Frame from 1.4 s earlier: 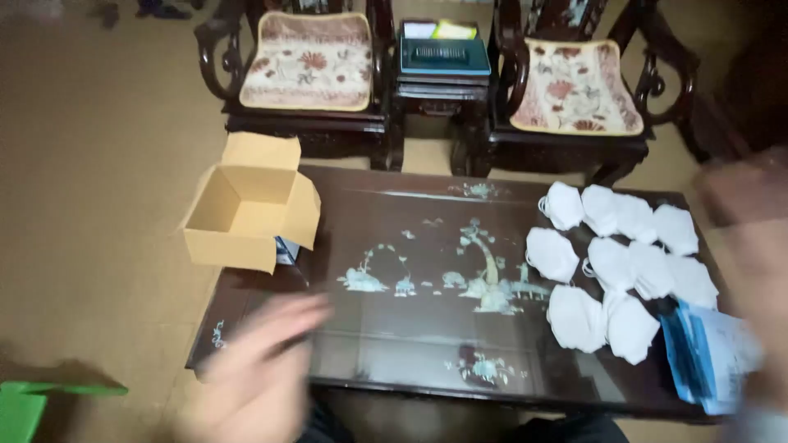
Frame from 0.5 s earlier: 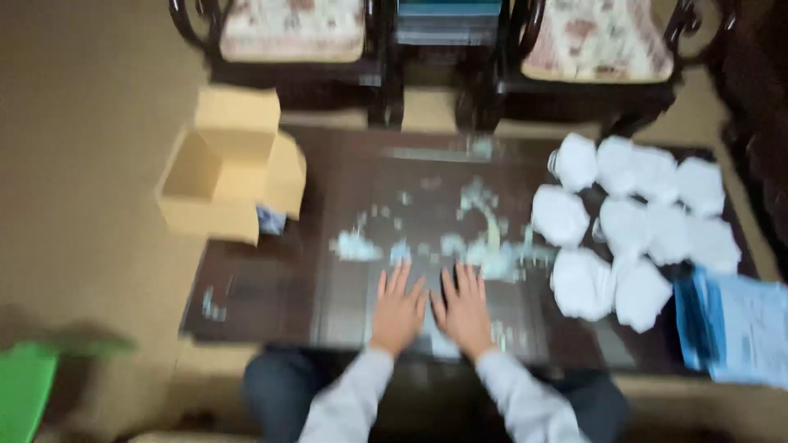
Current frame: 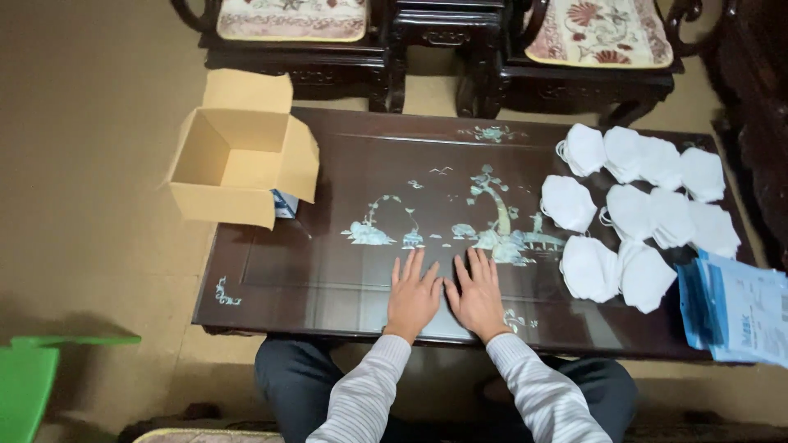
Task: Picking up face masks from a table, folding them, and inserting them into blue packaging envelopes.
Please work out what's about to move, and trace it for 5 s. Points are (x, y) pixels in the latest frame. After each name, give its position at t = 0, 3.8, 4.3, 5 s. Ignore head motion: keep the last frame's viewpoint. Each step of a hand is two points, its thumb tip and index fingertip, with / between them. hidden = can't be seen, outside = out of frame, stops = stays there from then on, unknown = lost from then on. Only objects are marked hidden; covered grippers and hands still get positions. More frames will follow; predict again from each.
left hand: (442, 281)/(437, 265) (155, 219)/(140, 183) (207, 381)/(174, 304) (432, 261)/(429, 234)

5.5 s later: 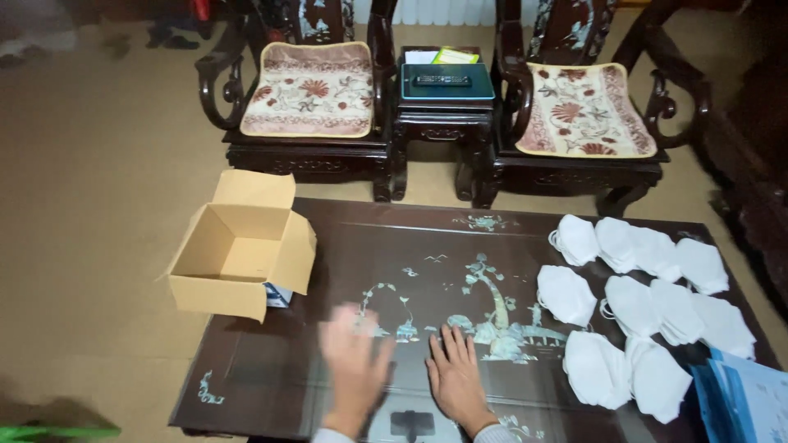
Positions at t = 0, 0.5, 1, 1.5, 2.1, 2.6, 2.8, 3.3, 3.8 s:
stack of white face masks: (597, 369) (597, 369) (597, 369) (558, 373) (488, 375) (311, 323) (305, 322) (306, 324) (298, 327)
white face mask: hidden hidden hidden hidden hidden hidden hidden (301, 321) (441, 358)
left hand: (381, 342)/(367, 318) (279, 287)/(263, 268) (394, 366)/(381, 342) (404, 369)/(389, 347) (489, 389)/(462, 368) (309, 329)/(291, 315) (300, 332)/(275, 331) (293, 333)/(285, 331) (424, 348)/(413, 342)
right hand: (428, 363)/(432, 338) (428, 361)/(432, 336) (497, 372)/(496, 355) (555, 383)/(589, 363) (486, 372)/(489, 371) (478, 370)/(498, 350) (483, 377)/(500, 355) (482, 377)/(500, 356) (449, 358)/(447, 356)

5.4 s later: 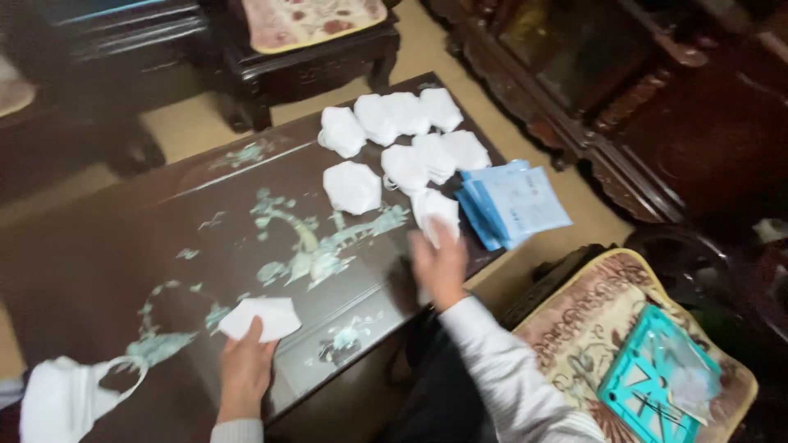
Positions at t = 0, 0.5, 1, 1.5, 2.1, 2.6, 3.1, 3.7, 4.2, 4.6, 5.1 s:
white face mask: (261, 319) (267, 310) (274, 301) (266, 327) (263, 331) (299, 308) (251, 338) hidden hidden hidden hidden
blue packaging envelope: (522, 202) (525, 199) (524, 193) (321, 272) (323, 271) (325, 268) (293, 304) (293, 302) (296, 301) (297, 303) (387, 251)
right hand: (417, 239)/(428, 222) (514, 230)/(515, 227) (518, 217)/(525, 205) (307, 312)/(312, 296) (305, 308)/(311, 296) (320, 289)/(320, 291) (297, 307)/(294, 280) (296, 310)/(292, 280) (296, 311)/(292, 282) (288, 317)/(286, 288) (378, 258)/(379, 238)

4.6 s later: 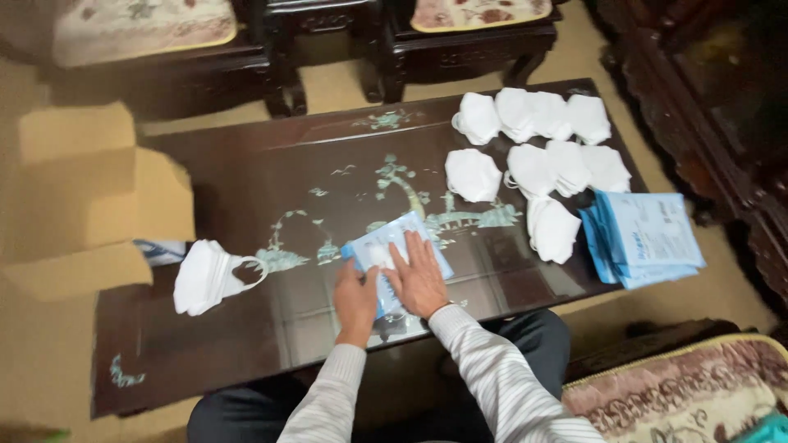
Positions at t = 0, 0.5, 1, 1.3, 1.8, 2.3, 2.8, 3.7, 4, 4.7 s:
blue packaging envelope: (396, 261) (487, 243) (490, 244) (490, 244) (490, 244) (490, 244) (490, 244) (490, 244) (490, 243) (476, 245)
white face mask: hidden hidden (203, 273) (200, 272) (331, 266) (359, 243) (361, 245) (363, 268) (362, 271) (374, 279)
left hand: (374, 267)/(359, 266) (361, 272)/(351, 263) (201, 288)/(179, 296) (203, 287)/(163, 283) (320, 280)/(311, 276) (365, 262)/(361, 260) (362, 264)/(362, 261) (365, 262)/(358, 263) (359, 264)/(355, 264) (373, 273)/(370, 271)
right hand: (385, 271)/(390, 245) (476, 248)/(483, 229) (470, 249)/(480, 236) (470, 249)/(482, 230) (431, 247)/(431, 236) (372, 259)/(374, 261) (373, 262)/(373, 261) (380, 260)/(387, 253) (454, 245)/(465, 232) (446, 265)/(449, 261)

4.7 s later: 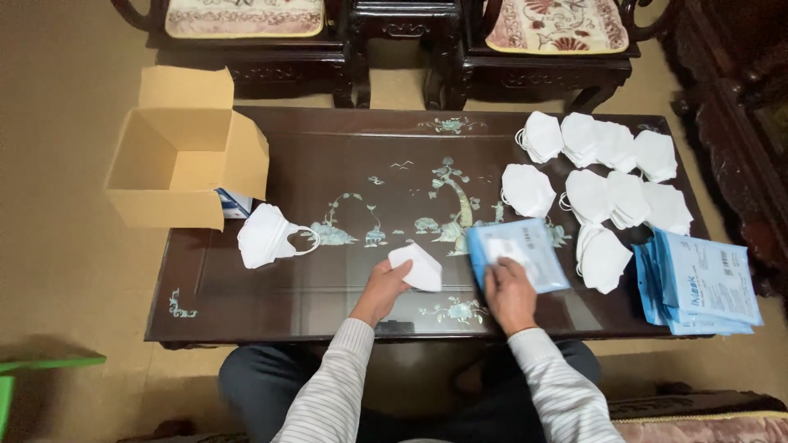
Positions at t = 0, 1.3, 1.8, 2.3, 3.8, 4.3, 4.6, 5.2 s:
blue packaging envelope: (517, 257) (446, 262) (448, 265) (482, 261) (532, 256) stops
white face mask: hidden hidden hidden hidden (260, 222) (414, 243) stops
left hand: (417, 260)/(413, 259) (446, 260)/(427, 261) (442, 259)/(433, 258) (392, 264)/(379, 246) (270, 237)/(264, 237) (403, 242)/(399, 244) (410, 253)/(408, 255) (413, 257)/(413, 255)
right hand: (486, 269)/(489, 266) (447, 264)/(453, 239) (444, 265)/(450, 243) (472, 259)/(487, 240) (520, 252)/(548, 237) (420, 252)/(419, 257) (419, 251)/(419, 258) (420, 258)/(419, 260)

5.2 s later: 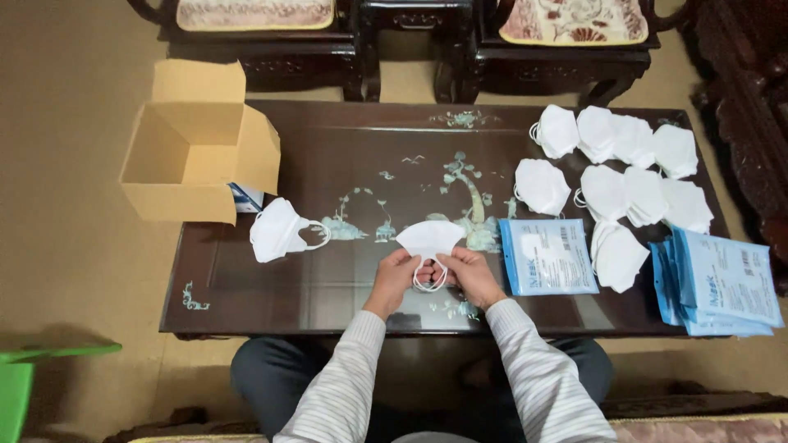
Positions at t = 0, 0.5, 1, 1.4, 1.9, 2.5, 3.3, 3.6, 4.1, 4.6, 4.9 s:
blue packaging envelope: (548, 256) (548, 256) (548, 256) (548, 256) (550, 256) (471, 259) (464, 260) (463, 261) (463, 265) (526, 257) (544, 255)
white face mask: (430, 239) (423, 260) (422, 263) (424, 262) (425, 264) (428, 272) hidden hidden hidden hidden hidden
left hand: (428, 256)/(427, 253) (401, 239)/(415, 238) (422, 252)/(420, 252) (426, 252)/(422, 251) (424, 255)/(423, 253) (433, 265)/(429, 264) (460, 263)/(446, 261) (452, 261)/(444, 260) (453, 267)/(441, 272) (418, 260)/(409, 255) (412, 257)/(406, 255)
right hand: (435, 256)/(434, 258) (438, 254)/(441, 250) (506, 246)/(520, 236) (499, 262)/(522, 248) (517, 259)/(522, 258) (446, 272)/(447, 273) (463, 265)/(472, 238) (460, 267)/(469, 239) (456, 267)/(462, 242) (512, 254)/(529, 237) (534, 254)/(547, 236)

